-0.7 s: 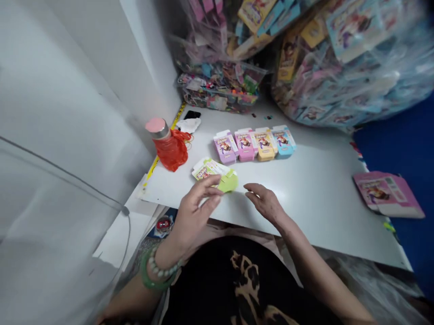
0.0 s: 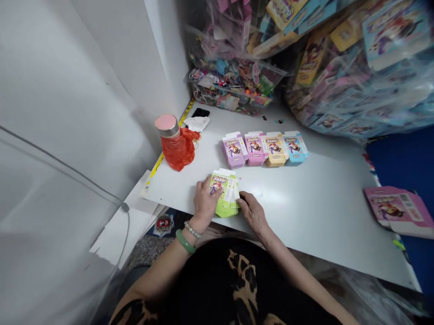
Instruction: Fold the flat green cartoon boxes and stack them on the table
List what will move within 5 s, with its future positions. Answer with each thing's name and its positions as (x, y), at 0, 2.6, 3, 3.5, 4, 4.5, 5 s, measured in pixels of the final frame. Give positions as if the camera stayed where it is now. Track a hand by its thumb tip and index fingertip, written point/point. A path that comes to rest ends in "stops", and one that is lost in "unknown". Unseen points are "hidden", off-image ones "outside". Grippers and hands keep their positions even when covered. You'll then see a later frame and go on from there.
green cartoon box: hidden (250, 233) (257, 234) (258, 241) (255, 242) (261, 236) (270, 245)
left hand: (220, 189)/(213, 177) (254, 237)/(246, 230) (268, 232)/(260, 214) (272, 233)/(264, 226) (266, 235)/(261, 216) (272, 228)/(264, 211) (282, 226)/(272, 222)
right hand: (239, 200)/(237, 195) (260, 240)/(264, 238) (274, 224)/(271, 213) (271, 228)/(265, 223) (272, 231)/(261, 229) (277, 232)/(268, 217) (281, 235)/(271, 229)

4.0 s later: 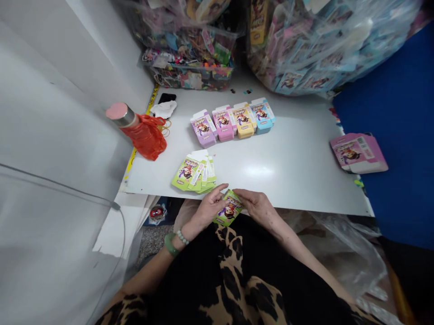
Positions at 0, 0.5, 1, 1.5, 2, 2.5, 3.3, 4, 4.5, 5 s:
green cartoon box: (228, 209) (226, 204) (233, 209) (229, 206) (266, 167) (272, 167) stops
green cartoon box: hidden hidden hidden hidden (185, 172) (192, 207) (200, 214) (212, 202) (195, 204) (212, 203)
left hand: (231, 201)/(230, 186) (238, 194)/(233, 182) (245, 190)/(239, 189) (234, 185)/(233, 185) (188, 175)/(179, 167) (206, 204)/(212, 195) (216, 189)/(228, 195) (234, 195)/(219, 195) (206, 192)/(203, 181) (219, 198)/(213, 183)
right hand: (238, 196)/(230, 197) (243, 197)/(234, 186) (246, 198)/(238, 195) (239, 192)/(235, 189) (253, 168)/(252, 162) (217, 186)/(222, 177) (216, 196)/(215, 191) unknown

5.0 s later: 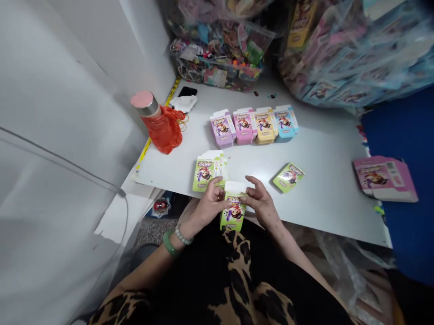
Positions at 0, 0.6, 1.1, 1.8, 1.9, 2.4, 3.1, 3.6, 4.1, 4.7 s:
green cartoon box: (233, 209) (241, 206) (238, 207) (241, 206) (251, 207) (301, 165) stops
green cartoon box: hidden hidden hidden hidden hidden (208, 173) (224, 199) (229, 196) (236, 198) (241, 207)
left hand: (234, 203)/(229, 186) (240, 198)/(240, 193) (238, 199)/(238, 192) (234, 191)/(234, 191) (232, 189)/(233, 189) (205, 174)/(199, 171) (227, 189)/(241, 184) (237, 187)/(233, 181) (234, 194)/(228, 179) (240, 199)/(238, 190)
right hand: (240, 198)/(242, 188) (244, 196)/(244, 195) (244, 197)/(240, 196) (248, 197)/(243, 193) (256, 192)/(250, 189) (296, 174)/(296, 168) (235, 190)/(237, 173) (239, 195)/(237, 181) (244, 196)/(245, 183) (247, 196)/(248, 190)

